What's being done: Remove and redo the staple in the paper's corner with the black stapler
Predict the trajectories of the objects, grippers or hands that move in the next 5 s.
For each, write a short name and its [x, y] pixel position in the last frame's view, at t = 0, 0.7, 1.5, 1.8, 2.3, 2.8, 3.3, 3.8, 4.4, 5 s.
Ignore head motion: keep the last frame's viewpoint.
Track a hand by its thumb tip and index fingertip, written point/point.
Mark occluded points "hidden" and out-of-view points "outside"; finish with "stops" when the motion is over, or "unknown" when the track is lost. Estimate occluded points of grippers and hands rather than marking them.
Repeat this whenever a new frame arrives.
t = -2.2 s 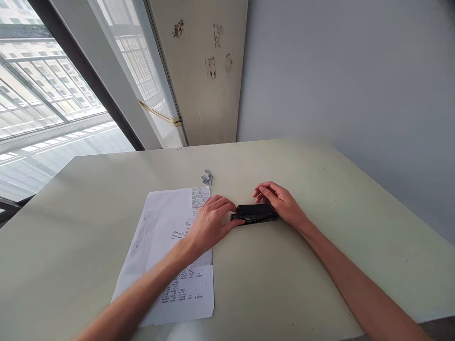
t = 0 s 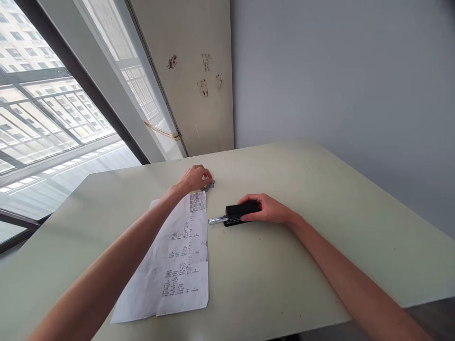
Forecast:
black stapler with orange button: [243, 212] [243, 213] [243, 213] [242, 213] [241, 213] [241, 212] [241, 213] [238, 226] [233, 232] [232, 230]
small strip of metal staples: hidden [213, 184] [211, 195] [204, 200] [207, 212] [212, 219] [210, 220] [220, 235] hidden hidden
left hand: [213, 180]/[210, 180] [215, 182]/[213, 182] [213, 191]/[214, 200] [207, 200]/[207, 203] [204, 212]/[210, 210] [210, 220]/[213, 218] [210, 223]/[211, 219] [220, 240]/[217, 242] [223, 241]/[218, 239] [187, 201]/[185, 197]
right hand: [241, 220]/[237, 209] [241, 221]/[237, 210] [241, 220]/[238, 210] [240, 221]/[237, 211] [238, 220]/[238, 212] [238, 220]/[237, 212] [238, 220]/[237, 212] [237, 234]/[234, 225] [230, 241]/[227, 232] [231, 241]/[228, 230]

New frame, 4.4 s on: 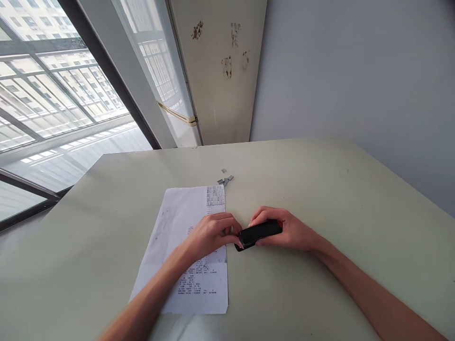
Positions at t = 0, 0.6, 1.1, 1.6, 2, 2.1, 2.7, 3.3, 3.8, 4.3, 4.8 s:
black stapler with orange button: [259, 233] [260, 232] [265, 226] [264, 226] [264, 226] [266, 226] [262, 227] [258, 226] stops
printed white paper sheets: [187, 246] [185, 244] [185, 254] [205, 276] [199, 287] [201, 288] [194, 277] stops
left hand: [247, 242]/[239, 237] [206, 192]/[202, 187] [200, 193]/[194, 198] [212, 205]/[209, 201] [236, 257]/[241, 239] [237, 256]/[241, 239] [242, 276]/[249, 246] [244, 272]/[250, 245] stops
right hand: [257, 244]/[252, 233] [259, 245]/[253, 230] [264, 237]/[257, 222] [262, 235]/[257, 219] [260, 234]/[258, 220] [260, 234]/[258, 220] [255, 199]/[252, 206] [245, 202]/[243, 204] stops

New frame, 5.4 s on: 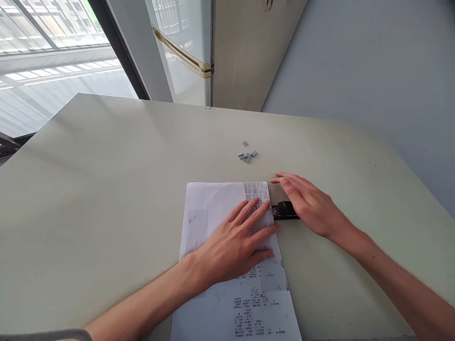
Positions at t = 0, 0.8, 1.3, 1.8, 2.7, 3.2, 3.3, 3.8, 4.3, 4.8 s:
black stapler with orange button: [287, 210] [283, 212] [281, 213] [273, 211] [287, 208] [292, 205] [292, 205] [291, 203] [289, 200] [306, 204]
printed white paper sheets: [230, 260] [230, 260] [230, 260] [230, 260] [230, 260] [230, 260] [230, 260] [226, 250] [209, 265] [307, 327]
left hand: [273, 255]/[280, 229] [273, 256]/[277, 229] [273, 255]/[277, 228] [273, 253]/[280, 229] [266, 255]/[276, 231] [235, 226]/[243, 204] [228, 216]/[233, 193] [221, 198]/[220, 180] [211, 184]/[200, 184] [263, 190]/[251, 202]
right hand: [284, 181]/[270, 183] [278, 185]/[268, 184] [277, 185]/[267, 181] [275, 185]/[266, 176] [299, 196]/[280, 193] [301, 213]/[298, 203] [302, 212]/[299, 202] [301, 208]/[301, 200] [305, 210]/[302, 200] [355, 235]/[353, 225]

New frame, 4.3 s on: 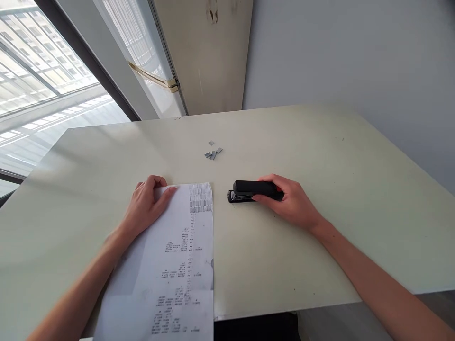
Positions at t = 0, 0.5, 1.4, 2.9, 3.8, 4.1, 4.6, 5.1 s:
black stapler with orange button: [255, 191] [257, 191] [256, 187] [240, 185] [241, 189] [237, 199] [238, 206] [243, 187]
printed white paper sheets: [165, 258] [188, 284] [346, 200] [341, 179] stops
small strip of metal staples: hidden hidden hidden hidden [194, 190] [186, 196] hidden hidden
left hand: [174, 188]/[167, 190] [187, 184]/[183, 196] [211, 170]/[213, 174] [205, 189]/[207, 190] [179, 173]/[195, 176] [182, 175]/[199, 178] [188, 181]/[197, 178] [192, 188]/[190, 171]
right hand: [255, 197]/[256, 188] [274, 210]/[269, 201] [370, 166]/[370, 159] [261, 173]/[251, 177] [241, 193]/[243, 187] [239, 195]/[237, 193] [240, 195]/[235, 195] [245, 190]/[247, 179]

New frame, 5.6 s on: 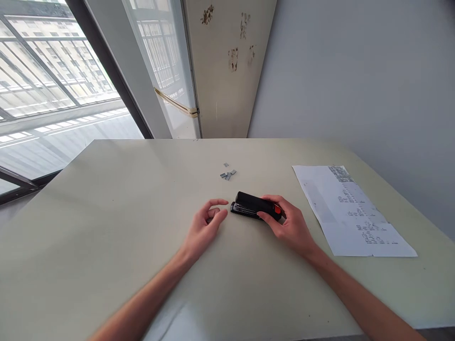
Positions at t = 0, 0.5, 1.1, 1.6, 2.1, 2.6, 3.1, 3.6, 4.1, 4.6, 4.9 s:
black stapler with orange button: [257, 207] [224, 186] [224, 180] stops
small strip of metal staples: hidden [212, 219] [297, 205] [396, 208] stops
left hand: [230, 211]/[230, 206] [203, 197]/[221, 198] [218, 199]/[240, 204] [222, 203]/[235, 205] [222, 203]/[234, 205] [226, 203]/[233, 206] [229, 203]/[235, 209] stops
right hand: [259, 212]/[260, 202] [225, 194]/[218, 181] [304, 209]/[299, 208] [401, 209]/[399, 211] [358, 197]/[350, 198] [268, 208]/[266, 214] stops

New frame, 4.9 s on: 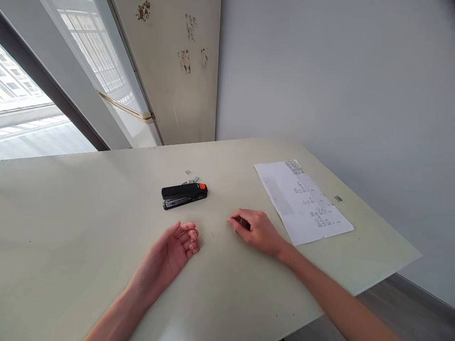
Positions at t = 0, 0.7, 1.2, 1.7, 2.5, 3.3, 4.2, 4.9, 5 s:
black stapler with orange button: [184, 195] [184, 195] [184, 195] [184, 195] [184, 195] [184, 195] [204, 195] [234, 219] [233, 219]
printed white paper sheets: [300, 200] [300, 200] [294, 203] [257, 250] [258, 277] [166, 311] [163, 312] [150, 276] [146, 278]
left hand: [187, 225]/[194, 228] [183, 225]/[192, 230] [183, 226]/[192, 232] [190, 236]/[201, 243] [228, 291]/[236, 264] [170, 292]/[180, 261] [162, 285]/[174, 257] [203, 241]/[200, 228] [216, 236]/[210, 224]
right hand: [232, 220]/[231, 228] [296, 205]/[292, 198] [301, 227]/[297, 211] [269, 288]/[260, 258] [293, 261]/[281, 247] [230, 281]/[217, 267] [208, 198]/[210, 191] [240, 223]/[240, 216] [241, 223]/[241, 215]

